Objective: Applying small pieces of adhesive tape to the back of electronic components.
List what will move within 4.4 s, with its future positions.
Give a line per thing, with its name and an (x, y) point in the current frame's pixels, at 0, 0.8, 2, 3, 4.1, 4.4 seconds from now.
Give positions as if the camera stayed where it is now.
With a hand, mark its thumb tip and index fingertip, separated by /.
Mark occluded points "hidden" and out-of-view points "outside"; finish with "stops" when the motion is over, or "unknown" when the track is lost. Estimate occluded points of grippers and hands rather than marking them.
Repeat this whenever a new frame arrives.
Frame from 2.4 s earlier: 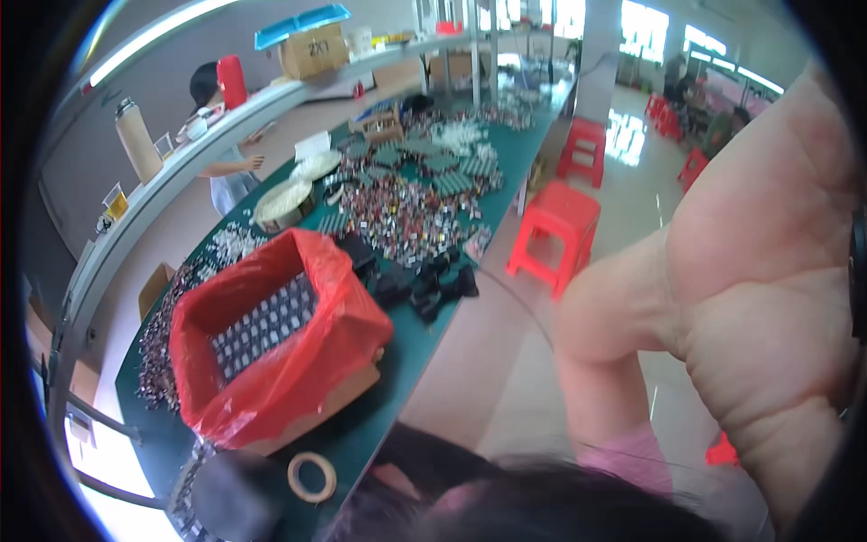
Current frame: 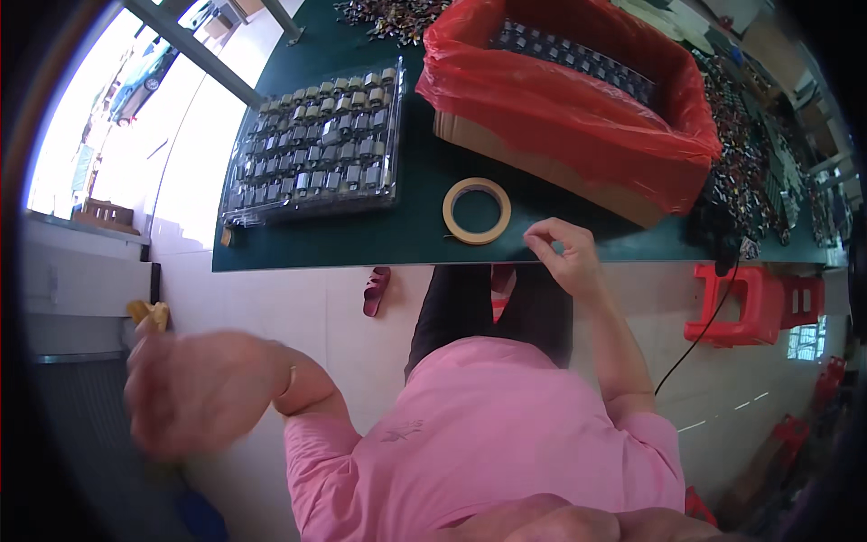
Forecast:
roll of beige masking tape: (477, 211) (486, 253) (512, 245) (498, 289) (504, 307) (504, 310)
small silver metal component: hidden hidden (257, 129) (464, 310) (480, 311) (488, 319)
left hand: (183, 449)/(143, 398) (301, 142)/(299, 135) (248, 120)/(242, 112) (485, 299)/(479, 295) (476, 309)/(486, 300) (483, 323)/(492, 307)
right hand: (533, 240)/(531, 236) (511, 267)/(507, 260) (522, 253)/(519, 248) (493, 311)/(499, 302) (504, 315)/(512, 318) (502, 318)/(513, 323)

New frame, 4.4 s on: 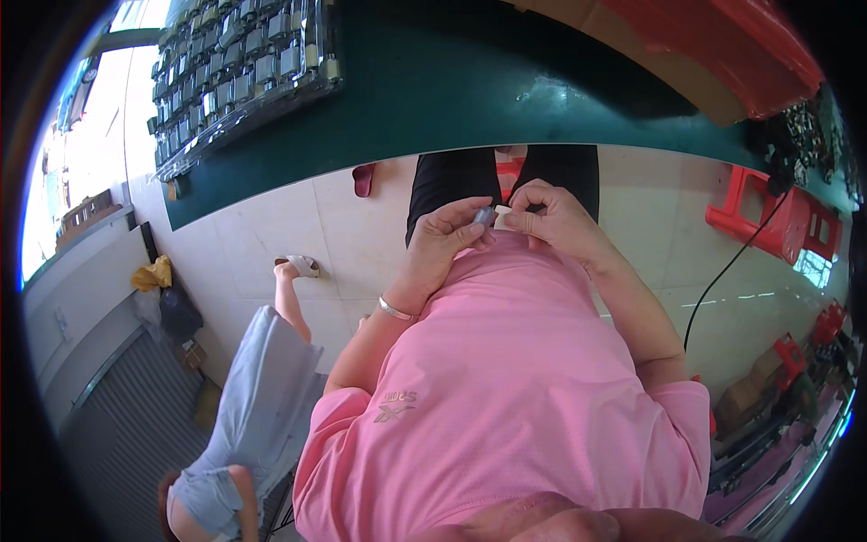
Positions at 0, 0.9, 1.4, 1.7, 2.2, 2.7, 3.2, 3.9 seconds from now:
roll of beige masking tape: (505, 214) (506, 218) (506, 219) (505, 216) (506, 219) (498, 213) (516, 199) (510, 200)
left hand: (479, 225)/(488, 200) (481, 222)/(493, 204) (482, 221)/(493, 205) (487, 224)/(496, 210) (479, 218)/(490, 207) (469, 225)/(480, 221) (495, 229)/(488, 203) (478, 213)/(483, 199)
right hand: (504, 219)/(519, 223) (498, 224)/(513, 226) (496, 224)/(511, 227) (496, 223)/(511, 221) (497, 223)/(508, 217) (489, 236)/(518, 235) (501, 223)/(518, 213) (496, 215)/(525, 216)

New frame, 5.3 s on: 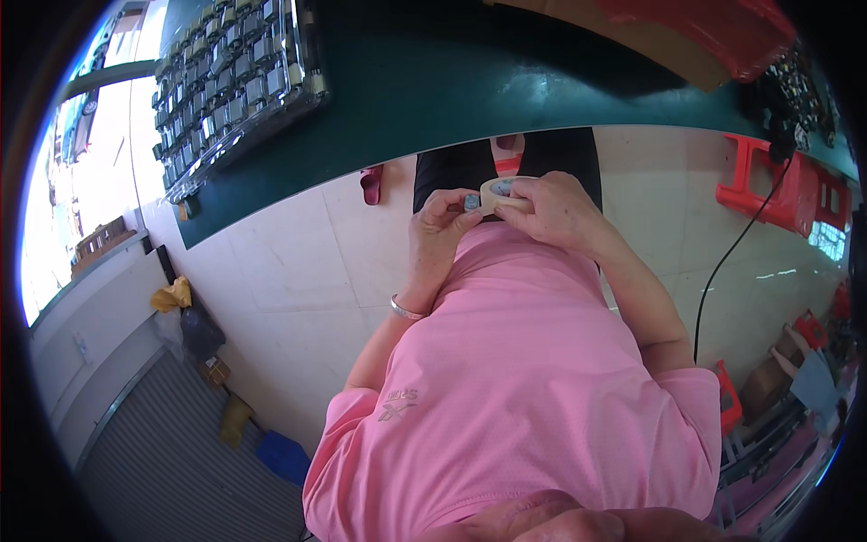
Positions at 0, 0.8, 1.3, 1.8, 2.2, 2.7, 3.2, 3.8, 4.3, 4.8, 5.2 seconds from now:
left hand: (480, 217)/(477, 196) (474, 214)/(480, 198) (473, 212)/(477, 197) (473, 219)/(479, 201) (478, 217)/(476, 195) (484, 220)/(476, 201) (468, 213)/(480, 200) (466, 220)/(471, 202) (464, 225)/(477, 209) (487, 226)/(482, 201) (477, 223)/(479, 201)
right hand: (502, 210)/(523, 206) (483, 209)/(511, 200) (489, 212)/(522, 208) (491, 214)/(519, 213) (487, 211)/(517, 203) (490, 214)/(518, 212) (478, 216)/(508, 204) (486, 219)/(513, 203) (496, 213)/(520, 209) (497, 211)/(516, 197) (499, 213)/(508, 194)

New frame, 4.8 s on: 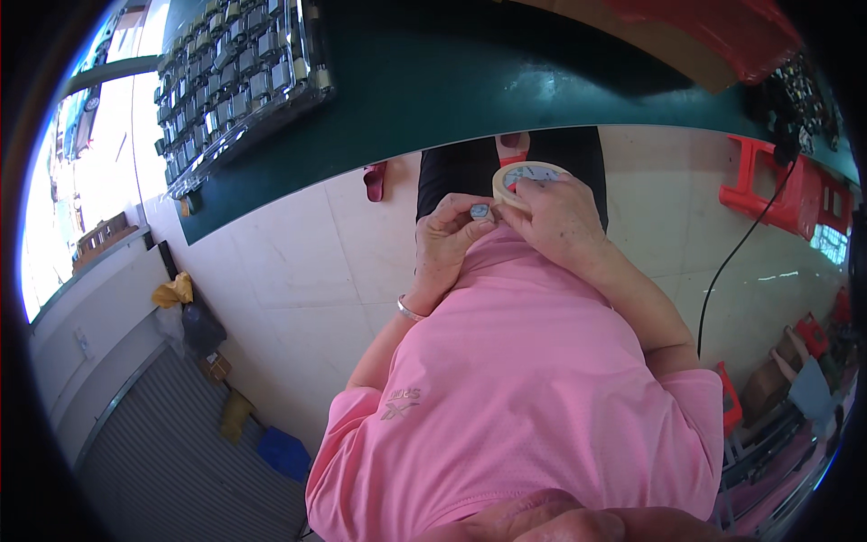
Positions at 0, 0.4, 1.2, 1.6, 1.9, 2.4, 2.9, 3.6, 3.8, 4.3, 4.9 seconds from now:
roll of beige masking tape: (526, 184) (516, 189) (514, 216) (500, 206) (498, 210) (503, 214) (520, 208) (517, 200) stops
small silver metal component: (481, 213) (482, 212) (482, 215) (485, 216) (485, 217) (490, 223) (472, 220) (209, 153) (153, 99) (176, 71) (179, 71)
left hand: (493, 224)/(488, 200) (482, 221)/(485, 199) (487, 227)/(489, 207) (486, 227)/(488, 212) (488, 226)/(488, 212) (489, 234)/(492, 214) (464, 218)/(486, 209) (212, 155)/(223, 130) (163, 93)/(165, 90) (177, 68)/(180, 65) (188, 58)/(188, 51)
right hand: (503, 209)/(522, 196) (505, 211)/(514, 193) (507, 220)/(501, 214) (503, 221)/(497, 215) (503, 220)/(501, 218) (507, 216)/(506, 221) (522, 219)/(509, 201) (532, 204)/(526, 157) (533, 202)/(525, 159) (532, 204)/(527, 160) (529, 205)/(521, 165)

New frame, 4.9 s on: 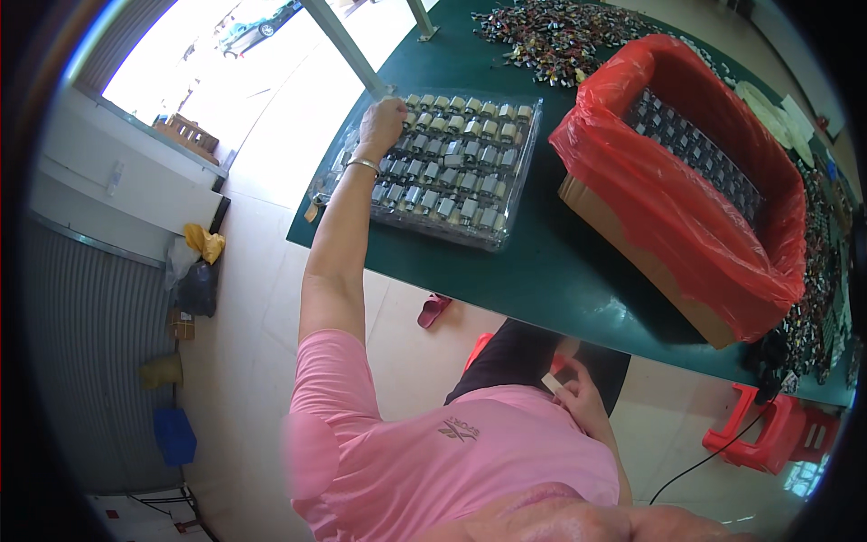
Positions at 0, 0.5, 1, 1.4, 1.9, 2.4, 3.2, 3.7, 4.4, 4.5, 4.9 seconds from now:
roll of beige masking tape: (554, 385) (554, 385) (553, 385) (551, 388) (534, 384) (502, 397) (494, 393) (501, 387) (505, 383) (505, 385) (498, 394)
small silver metal component: hidden (375, 114) (380, 110) (316, 168) (471, 382) (452, 395) (455, 395) (477, 400) (455, 399) (467, 397) (479, 395)
left hand: (405, 114)/(407, 108) (381, 120)/(381, 111) (383, 121)/(381, 107) (310, 162)/(317, 157) (487, 373)/(492, 376) (472, 385)/(479, 392) (472, 385)/(478, 387) (493, 394)/(485, 395) (458, 385)/(465, 382) (458, 389)/(471, 382) (476, 395)/(483, 383)
right hand: (560, 391)/(568, 361) (560, 391)/(568, 361) (559, 393)/(568, 363) (555, 397)/(561, 364) (540, 395)/(539, 358) (506, 405)/(508, 369) (496, 401)/(500, 366) (499, 399)/(500, 374) (507, 387)/(509, 389) (508, 389)/(511, 391) (498, 394)/(505, 398)

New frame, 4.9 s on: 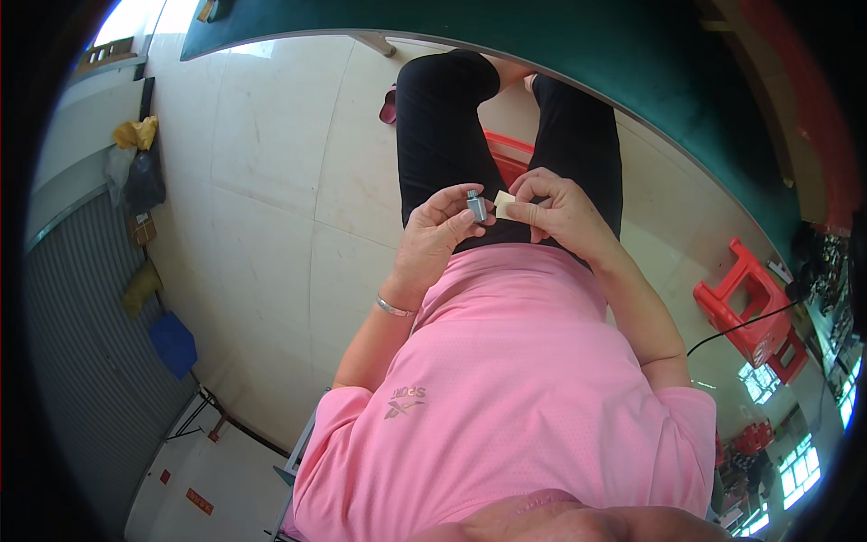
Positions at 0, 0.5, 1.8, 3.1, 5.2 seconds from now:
small silver metal component: (477, 207) (488, 211) stops
left hand: (472, 208)/(481, 188) (482, 211)/(489, 187) (486, 216)/(489, 191) stops

